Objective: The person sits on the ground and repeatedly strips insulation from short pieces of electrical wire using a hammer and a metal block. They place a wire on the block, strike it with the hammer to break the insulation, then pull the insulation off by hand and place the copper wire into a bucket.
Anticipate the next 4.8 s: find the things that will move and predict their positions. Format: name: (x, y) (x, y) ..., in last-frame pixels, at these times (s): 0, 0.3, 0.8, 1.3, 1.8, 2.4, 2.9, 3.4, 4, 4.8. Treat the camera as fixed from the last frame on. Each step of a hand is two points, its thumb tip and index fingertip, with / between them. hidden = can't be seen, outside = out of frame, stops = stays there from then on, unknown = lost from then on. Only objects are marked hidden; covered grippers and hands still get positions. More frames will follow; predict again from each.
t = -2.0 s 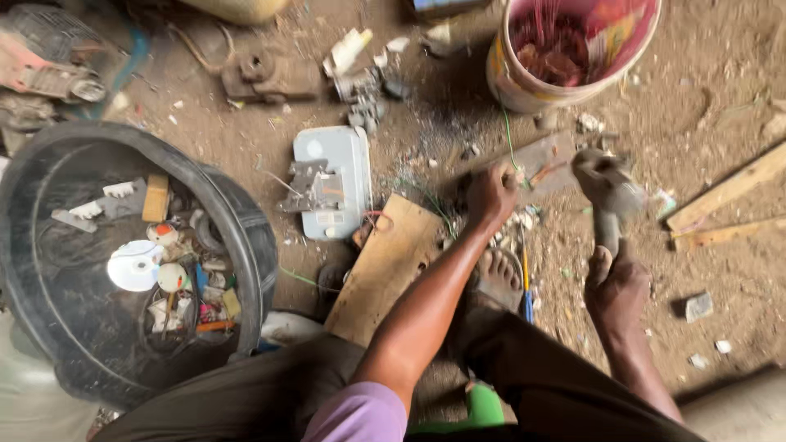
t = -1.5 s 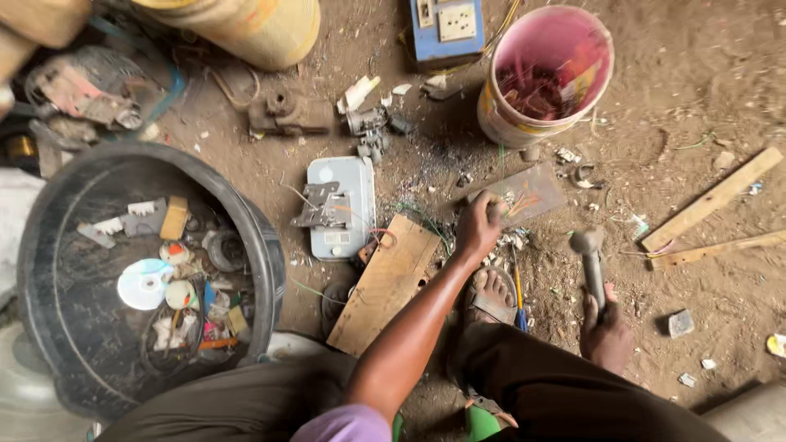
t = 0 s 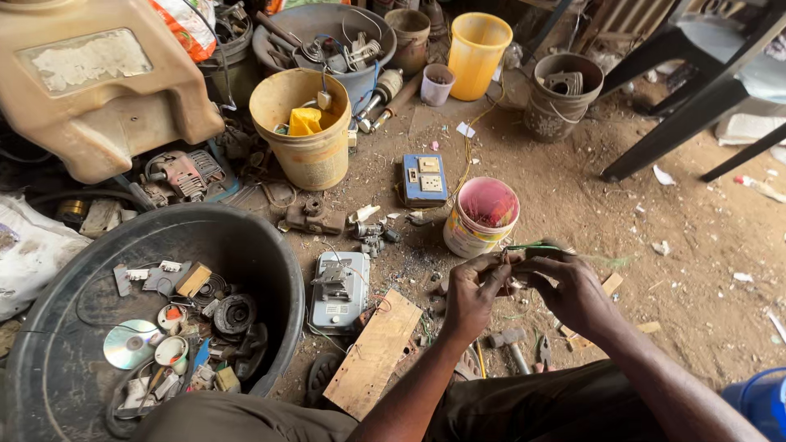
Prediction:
hammer with metal handle: (517, 356) (517, 356) (517, 356) (517, 356) (517, 356) (517, 356) (517, 356) (517, 356) (517, 356) (538, 354)
green insulated wire: (531, 248) (522, 238) (548, 247) (556, 249) (555, 249) (573, 293) (564, 252) (534, 258) (530, 328) (491, 303)
bare copper wire strands: (505, 255) (512, 259) (545, 252) (548, 250) (547, 252) (554, 231) hidden hidden hidden hidden
left hand: (509, 270)/(489, 255) (524, 280)/(519, 259) (534, 272)/(540, 281) (533, 272)/(539, 277) (539, 270)/(544, 283) (547, 264)/(551, 280) (523, 269)/(535, 280) (492, 262)/(503, 259) (506, 301)/(509, 306) (473, 304)/(474, 303)
right hand: (526, 276)/(515, 262) (540, 277)/(519, 257) (577, 241)/(565, 242) (552, 268)/(547, 236) (557, 250)/(553, 246) (586, 207)/(586, 203) (616, 230)/(627, 192) (540, 264)/(530, 261) (541, 286)/(532, 285) (540, 381)/(544, 384)

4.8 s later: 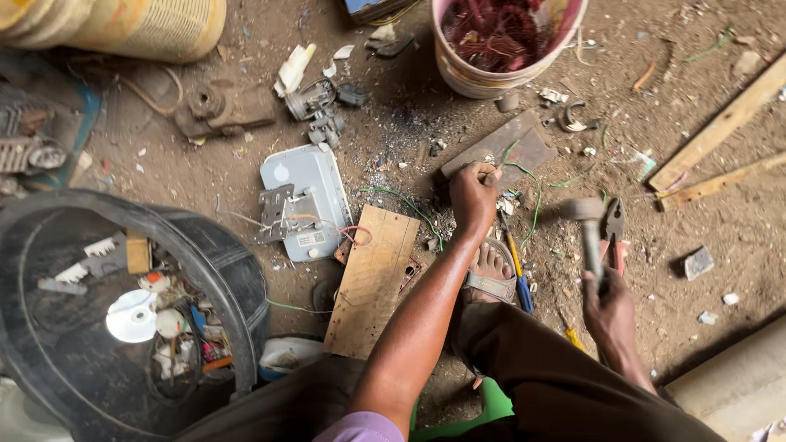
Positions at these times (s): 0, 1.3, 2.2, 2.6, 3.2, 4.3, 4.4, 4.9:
hammer with metal handle: (591, 249) (547, 179) (565, 184) (558, 185) (550, 180) (566, 199) (536, 195) (534, 190)
green insulated wire: (521, 169) (514, 178) (505, 166) (509, 164) (504, 169) (500, 163) (491, 186) (489, 187)
left hand: (492, 177)/(493, 174) (497, 181)/(487, 186) (492, 184)/(485, 190) (490, 181)/(483, 179) (485, 177)/(485, 178) (485, 184)/(481, 182) (486, 189)/(481, 185) (480, 193)/(477, 183)
right hand: (590, 277)/(597, 270) (552, 201)/(570, 210) (554, 204)/(564, 201) (556, 210)/(568, 211) (558, 208)/(569, 217) (553, 214)/(563, 207) (541, 214)/(557, 218) (542, 213)/(556, 226)

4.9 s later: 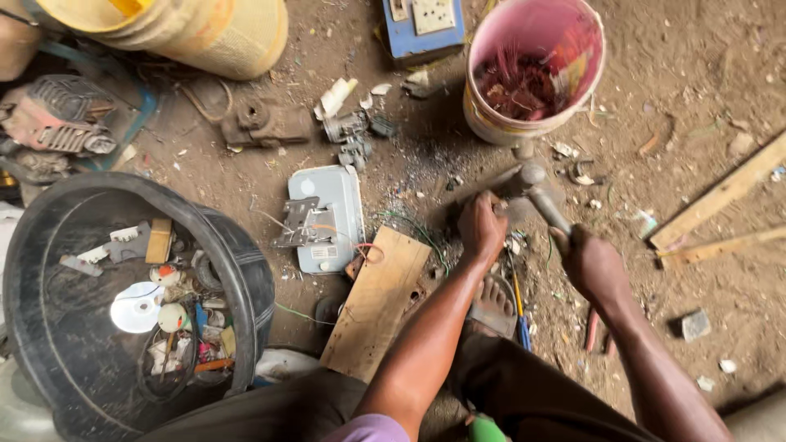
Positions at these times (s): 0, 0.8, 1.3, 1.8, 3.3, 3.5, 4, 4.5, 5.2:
hammer with metal handle: (549, 211) (555, 212) (575, 205) (596, 218) (547, 209) (578, 196) (597, 207) (597, 221) (578, 210)
green insulated wire: (506, 203) (507, 199) (525, 196) (521, 189) (491, 171) (495, 172) stops
left hand: (497, 207)/(495, 197) (498, 200)/(494, 200) (494, 201)/(491, 198) (491, 198)/(480, 187) (468, 189)/(462, 189) stops
right hand: (557, 234)/(568, 249) (560, 239)/(576, 249) (576, 229)/(581, 242) (589, 236)/(600, 235) (560, 231)/(565, 254) (578, 227)/(588, 234) (589, 227)/(602, 232) (584, 234)/(598, 222) (579, 241)/(591, 248)

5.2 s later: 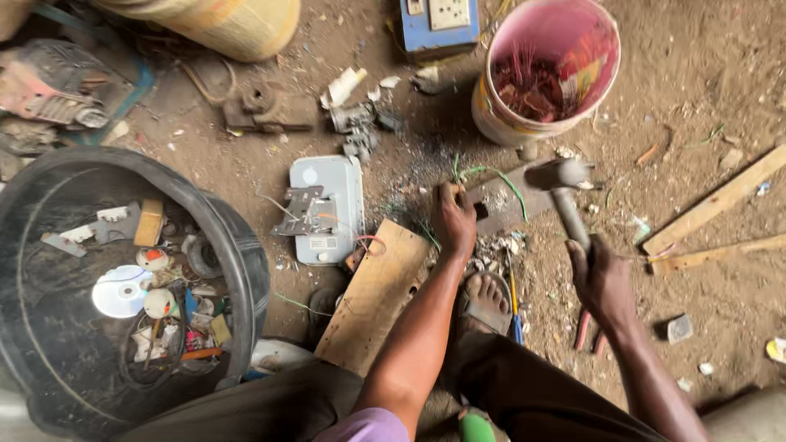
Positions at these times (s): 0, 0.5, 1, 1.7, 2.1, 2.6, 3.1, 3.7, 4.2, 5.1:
hammer with metal handle: (571, 219) (604, 243) (589, 251) (593, 239) (575, 228) (576, 227) (587, 230) (633, 308) stops
green insulated wire: (496, 173) (501, 172) (501, 163) (503, 162) (506, 166) (512, 183) (507, 212) (640, 331) outside outside
left hand: (463, 192)/(456, 189) (465, 190)/(459, 189) (466, 182)/(460, 180) (469, 180)/(464, 177) (471, 180)/(464, 181) (476, 197)/(473, 198) (473, 212)/(472, 211) (572, 318)/(566, 292) outside/(513, 349) outside
right hand: (572, 248)/(583, 256) (593, 268)/(596, 269) (577, 267)/(590, 267) (591, 269)/(601, 279) (574, 255)/(578, 263) (576, 259)/(578, 260) (583, 264)/(587, 268) (629, 305)/(604, 271) outside outside

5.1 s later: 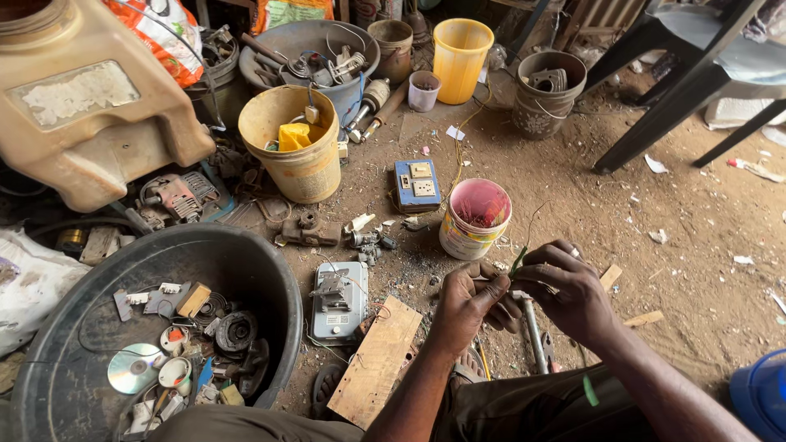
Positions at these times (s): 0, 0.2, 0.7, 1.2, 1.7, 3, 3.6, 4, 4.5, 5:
green insulated wire: (519, 260) (519, 259) (530, 254) (538, 264) (558, 310) (502, 428) outside outside outside outside
left hand: (505, 277)/(508, 285) (509, 279)/(509, 285) (521, 274)/(521, 279) (528, 281)/(526, 294) (544, 279)/(549, 293) (471, 425)/(468, 435) outside outside (445, 441)/(441, 433) outside
right hand: (519, 290)/(515, 274) (521, 287)/(516, 276) (524, 269)/(523, 271) (525, 276)/(526, 282) (558, 265)/(542, 262) (516, 412)/(509, 410) outside outside (488, 439)/(470, 411) outside

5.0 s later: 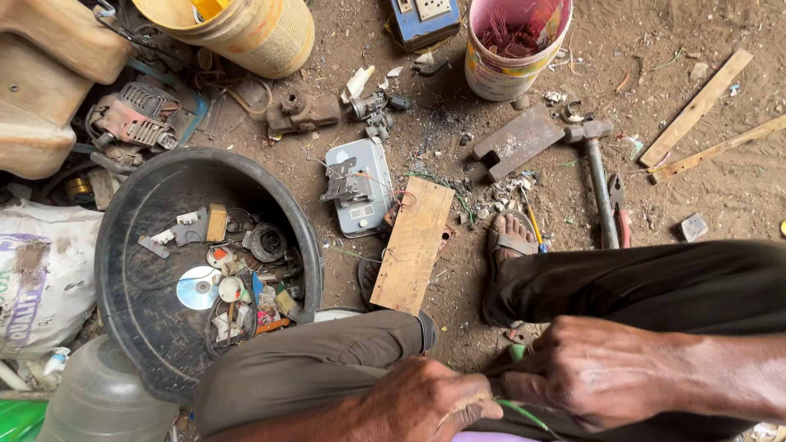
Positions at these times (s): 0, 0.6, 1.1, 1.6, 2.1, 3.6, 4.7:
green insulated wire: (518, 409) (507, 388) (489, 404) (486, 372) (464, 357) (387, 328) (461, 334)
left hand: (478, 418)/(480, 409) (480, 395)/(466, 398) (449, 419)/(451, 412) (449, 384)/(443, 379) (420, 359)/(419, 347) (354, 341)/(356, 336) (426, 350)/(417, 356)
right hand: (532, 407)/(531, 389) (544, 378)/(522, 359) (543, 388)/(547, 374) (558, 340)/(517, 316) (546, 332)/(516, 303) (606, 264)/(589, 224) (524, 318)/(490, 279)

